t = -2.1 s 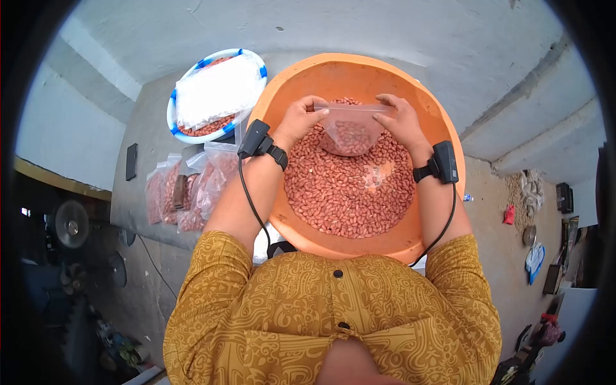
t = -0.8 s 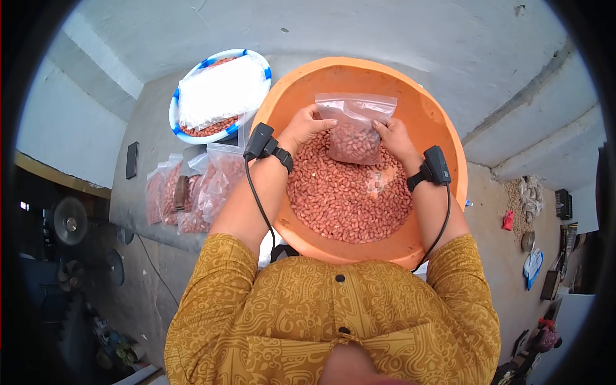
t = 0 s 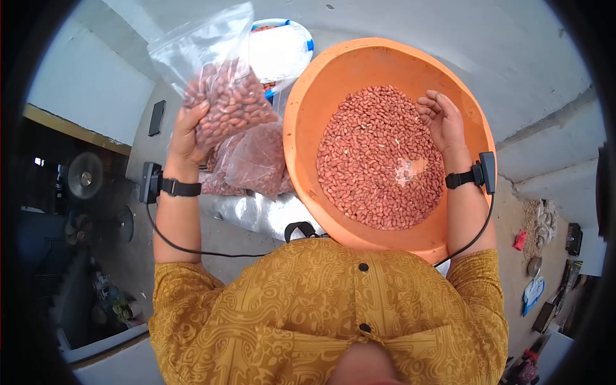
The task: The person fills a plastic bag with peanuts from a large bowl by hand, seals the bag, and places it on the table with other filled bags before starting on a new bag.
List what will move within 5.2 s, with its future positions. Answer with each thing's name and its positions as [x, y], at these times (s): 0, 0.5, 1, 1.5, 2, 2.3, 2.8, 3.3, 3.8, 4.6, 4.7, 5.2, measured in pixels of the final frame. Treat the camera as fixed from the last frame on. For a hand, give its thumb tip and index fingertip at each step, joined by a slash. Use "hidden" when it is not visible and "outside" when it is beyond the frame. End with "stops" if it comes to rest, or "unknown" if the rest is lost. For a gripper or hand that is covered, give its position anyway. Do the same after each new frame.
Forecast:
clear zip bag of peanuts: [217, 82] [230, 143] [230, 149] stops
clear zip bag: hidden hidden hidden [283, 90] [280, 58] [337, 70] [378, 143] [379, 144] [380, 143] [381, 116] [370, 110] [380, 114]
left hand: [206, 106]/[216, 83] [225, 149]/[211, 128] [207, 146]/[206, 127] [287, 100]/[276, 101] [256, 38]/[257, 45] [387, 87]/[380, 84] [394, 111]/[398, 111] [393, 114]/[396, 115] [396, 115]/[394, 119] [373, 104]/[375, 96] [363, 98]/[367, 85] [367, 105]/[382, 93]
right hand: [440, 95]/[428, 93] [426, 100]/[415, 99] [419, 104]/[412, 104] [415, 111]/[411, 110] [420, 106]/[417, 103] [422, 104]/[417, 101] [395, 122]/[392, 112] [393, 128]/[390, 114] [397, 124]/[390, 121] [409, 112]/[404, 107] [409, 110]/[403, 107] [389, 149]/[399, 130]

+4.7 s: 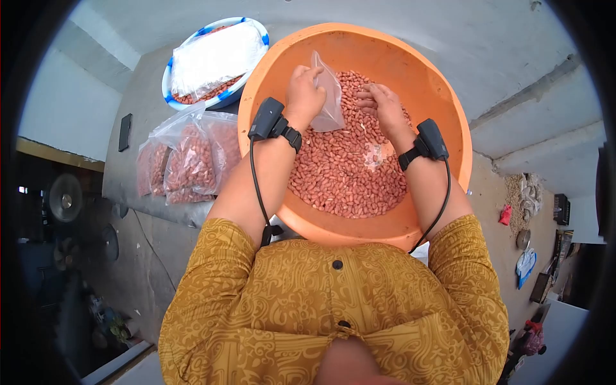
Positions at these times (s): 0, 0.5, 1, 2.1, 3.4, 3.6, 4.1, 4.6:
clear zip bag: [327, 96] [337, 100] [335, 109] [343, 122] [343, 122] [344, 123] [328, 124] [343, 124]
left hand: [319, 85]/[322, 71] [324, 91]/[338, 77] [325, 103]/[339, 92] [334, 123]/[346, 95] [326, 121]/[345, 96] [326, 122]/[345, 97] [329, 122]/[348, 97] [325, 125]/[344, 96]
right hand: [369, 92]/[363, 90] [354, 135]/[363, 115] [316, 193]/[313, 189] [354, 171]/[359, 162] [355, 172]/[361, 166] [334, 206]/[338, 200] [351, 124]/[338, 125] [375, 115]/[372, 118]

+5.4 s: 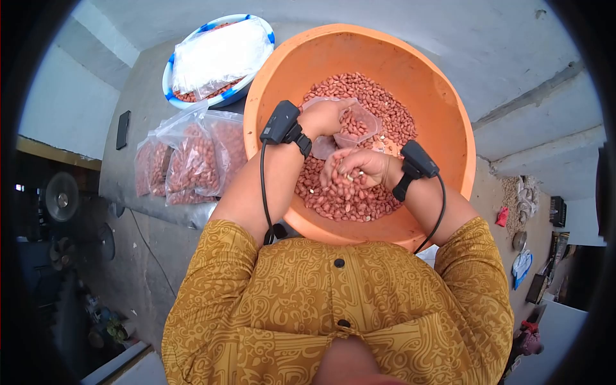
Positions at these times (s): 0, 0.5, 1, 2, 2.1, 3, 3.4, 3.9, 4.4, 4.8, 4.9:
clear zip bag: [349, 125] [348, 128] [349, 128] [349, 129] [349, 129] [336, 135] [348, 130] [348, 130] [331, 134] [347, 128] [348, 128]
right hand: [339, 171]/[332, 175] [383, 100]/[377, 97] [330, 198]/[327, 189] [377, 132]/[379, 136] [360, 160]/[366, 158] [357, 123]/[345, 120] [381, 120]/[379, 116] [332, 210]/[326, 200] [359, 125]/[347, 122] [379, 107]/[374, 101] [385, 127]/[385, 124]

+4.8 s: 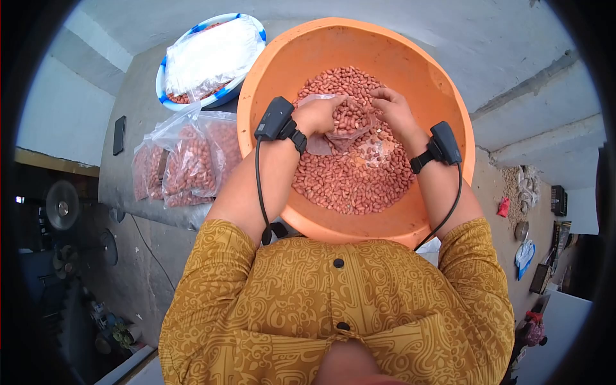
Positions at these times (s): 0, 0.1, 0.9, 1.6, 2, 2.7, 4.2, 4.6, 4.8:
clear zip bag: [343, 122] [343, 123] [344, 122] [345, 123] [348, 119] [352, 116] [367, 120] [374, 105] [374, 106]
left hand: [324, 125]/[343, 96] [325, 125]/[345, 96] [326, 126]/[343, 96] [326, 126]/[342, 96] [336, 112]/[348, 83] [345, 88]/[352, 68] [355, 80]/[362, 67] [358, 106]/[362, 70] [348, 106]/[358, 79]
right hand: [374, 100]/[369, 94] [381, 120]/[382, 117] [335, 169]/[326, 177] [374, 104]/[376, 91] [367, 105]/[364, 102] [372, 91]/[364, 85] [388, 83]/[385, 85] [402, 77]/[400, 80] [405, 78]/[403, 80]

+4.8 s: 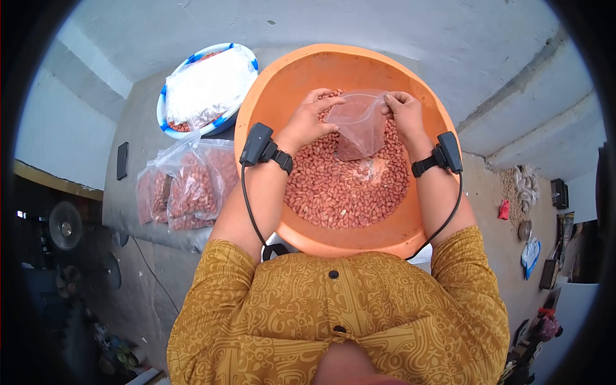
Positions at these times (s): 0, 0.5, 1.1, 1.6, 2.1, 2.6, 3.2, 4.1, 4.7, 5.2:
clear zip bag: [359, 126] [361, 124] [345, 120] [346, 118] [355, 130] [353, 137] [353, 129] [351, 121] [346, 130] [347, 125]
left hand: [334, 129]/[342, 102] [325, 114]/[327, 109] [308, 97]/[304, 82] [308, 95]/[305, 79] [354, 108]/[353, 85] [357, 116]/[353, 111] [344, 112]/[339, 109] [313, 104]/[308, 104] [348, 114]/[348, 113] [332, 105]/[330, 105]
right hand: [386, 96]/[384, 98] [390, 97]/[387, 100] [381, 102]/[379, 106] [384, 98]/[380, 102] [372, 107]/[370, 110] [364, 112]/[360, 113] [370, 105]/[369, 108] [384, 99]/[383, 103] [358, 116]/[360, 101] [370, 112]/[372, 112]

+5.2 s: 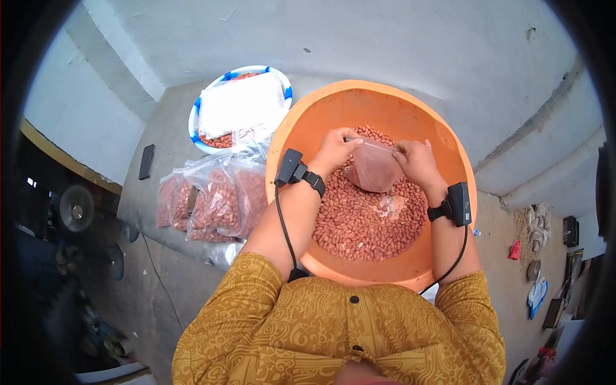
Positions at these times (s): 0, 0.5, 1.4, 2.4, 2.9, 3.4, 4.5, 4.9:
clear zip bag: [374, 165] [376, 159] [399, 127] [172, 177] stops
empty clear zip bag: [251, 144] [251, 144] [251, 144] [251, 144] [270, 136] [312, 125] [361, 180] [365, 168]
left hand: [361, 142]/[359, 143] [351, 137]/[350, 137] [387, 148]/[388, 128] [155, 159]/[146, 166] [270, 143]/[257, 145] [303, 108]/[296, 115] [369, 160]/[366, 158] [349, 148]/[350, 140]
right hand: [396, 153]/[398, 153] [411, 161]/[409, 149] [434, 123]/[420, 120] [417, 132]/[407, 133] [410, 135]/[403, 136] [399, 140]/[393, 139] [372, 167]/[372, 167] [388, 155]/[391, 158]

